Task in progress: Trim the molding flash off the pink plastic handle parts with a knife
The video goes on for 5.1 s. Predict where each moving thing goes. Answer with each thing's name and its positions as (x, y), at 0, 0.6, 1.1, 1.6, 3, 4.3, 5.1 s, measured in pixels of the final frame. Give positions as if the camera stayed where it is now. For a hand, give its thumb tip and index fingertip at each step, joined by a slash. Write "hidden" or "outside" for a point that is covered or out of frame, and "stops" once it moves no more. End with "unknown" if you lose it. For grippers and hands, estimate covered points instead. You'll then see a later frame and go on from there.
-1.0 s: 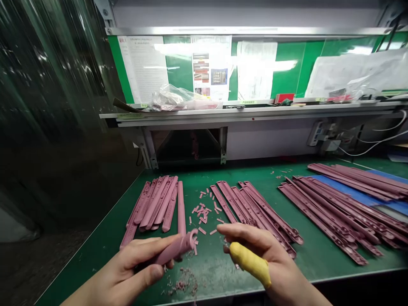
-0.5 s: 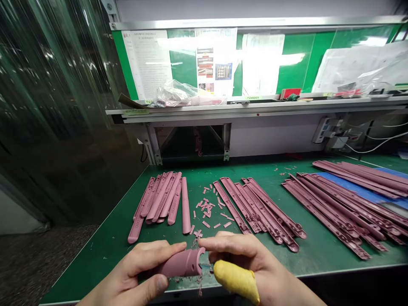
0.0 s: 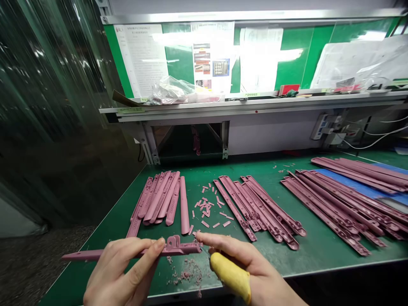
red-handled trimming knife: (212, 253) (208, 246) (203, 232) outside (206, 225) (208, 238) outside
pink plastic handle part: (134, 252) (177, 266) (185, 290) (172, 268) (191, 274) (193, 278) (147, 279)
left hand: (146, 253)/(160, 241) (181, 236)/(185, 237) (193, 243)/(198, 243) (173, 205)/(177, 215) (196, 248)/(198, 239) (193, 259)/(197, 254) (138, 287)/(151, 257)
right hand: (212, 260)/(197, 239) (211, 246)/(201, 247) (195, 243)/(211, 243) outside/(193, 289) (197, 242)/(216, 238) (197, 243)/(211, 261) outside

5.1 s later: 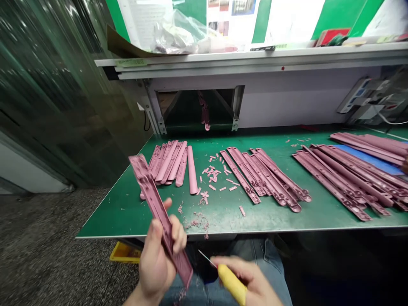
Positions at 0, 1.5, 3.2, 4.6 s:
red-handled trimming knife: (213, 263) (226, 217) (241, 186) (203, 261)
pink plastic handle part: (162, 221) (163, 210) (196, 225) (176, 204)
left hand: (155, 226)/(164, 206) (170, 226)/(199, 214) (189, 229)/(188, 211) (177, 186)/(186, 177)
right hand: (218, 281)/(207, 272) (231, 225)/(220, 231) (228, 195)/(226, 206) (207, 283)/(194, 270)

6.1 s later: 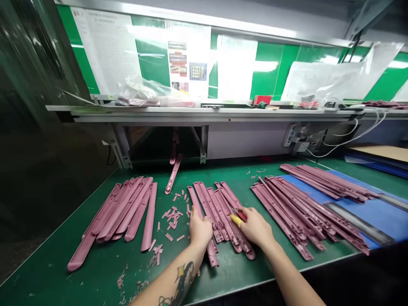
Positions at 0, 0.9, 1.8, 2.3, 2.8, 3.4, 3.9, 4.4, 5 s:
red-handled trimming knife: (240, 214) (173, 161) (173, 177) (162, 172) (173, 210) (163, 229) (164, 233) (167, 240) (168, 233)
pink plastic handle part: (202, 224) (217, 202) stops
pink plastic handle part: (173, 173) (167, 182) (152, 205) (141, 200) (138, 214) stops
pink plastic handle part: (173, 150) (173, 150) (169, 170) (152, 178) (133, 232) (83, 287) (93, 286) (90, 286) (82, 281)
bunch of pink handle parts: (226, 214) (237, 205) stops
left hand: (206, 207)/(201, 202) (139, 198)/(142, 199) (150, 214)/(150, 209) (156, 210)/(144, 193) unknown
right hand: (236, 215)/(238, 210) (162, 167)/(164, 167) (166, 181)/(169, 179) (157, 177)/(158, 176) (150, 209)/(153, 227) (161, 238)/(155, 226) (161, 243)/(156, 235) (161, 258)/(159, 247) (154, 252)/(158, 246)

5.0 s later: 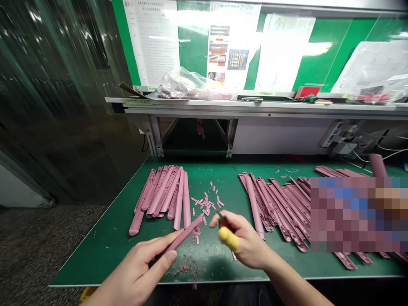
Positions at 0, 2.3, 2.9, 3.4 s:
red-handled trimming knife: (223, 221) (209, 217) (195, 211) hidden
pink plastic handle part: (172, 247) (171, 249) (178, 255) (155, 240)
left hand: (173, 251)/(184, 229) (175, 236)/(176, 226) (183, 237)/(185, 231) (162, 190)/(168, 196)
right hand: (218, 235)/(211, 230) (209, 225)/(200, 214) (185, 224)/(202, 222) outside

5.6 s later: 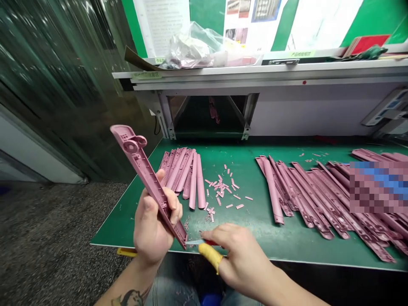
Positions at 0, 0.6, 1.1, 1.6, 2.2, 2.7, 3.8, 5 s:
red-handled trimming knife: (207, 242) (213, 222) (237, 219) (216, 225) (221, 224) (220, 229) (253, 157) (246, 210)
pink plastic handle part: (152, 187) (127, 181) (177, 219) (162, 188) (178, 241) (156, 233) hidden (278, 184)
left hand: (151, 198)/(163, 176) (140, 203)/(155, 173) (188, 229)/(204, 215) (179, 217)/(204, 216) (191, 249)/(198, 218) (185, 235)/(197, 213) (207, 197)/(211, 190) (228, 226)/(224, 227)
right hand: (206, 248)/(201, 243) (209, 234)/(205, 234) (220, 226)/(219, 233) (204, 237)/(222, 228) (213, 232)/(223, 226) (215, 244)/(219, 228) (247, 158)/(250, 158) (222, 203)/(220, 220)

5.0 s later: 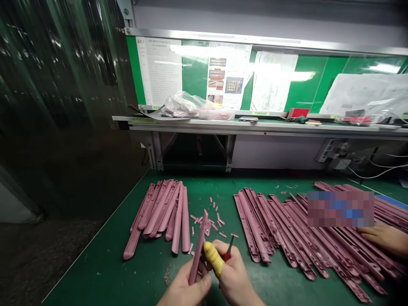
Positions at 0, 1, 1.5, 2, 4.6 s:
red-handled trimming knife: (228, 253) (208, 238) (216, 250) (216, 254) hidden
pink plastic handle part: (198, 251) (175, 271) (181, 273) (178, 278) (158, 260)
left hand: (212, 275)/(209, 277) (185, 264)/(186, 253) (190, 276)/(188, 258) (188, 285)/(185, 259) (167, 209)/(173, 206)
right hand: (205, 247)/(204, 267) (207, 244)/(203, 237) (208, 260)/(204, 249) (213, 258)/(210, 267) unknown

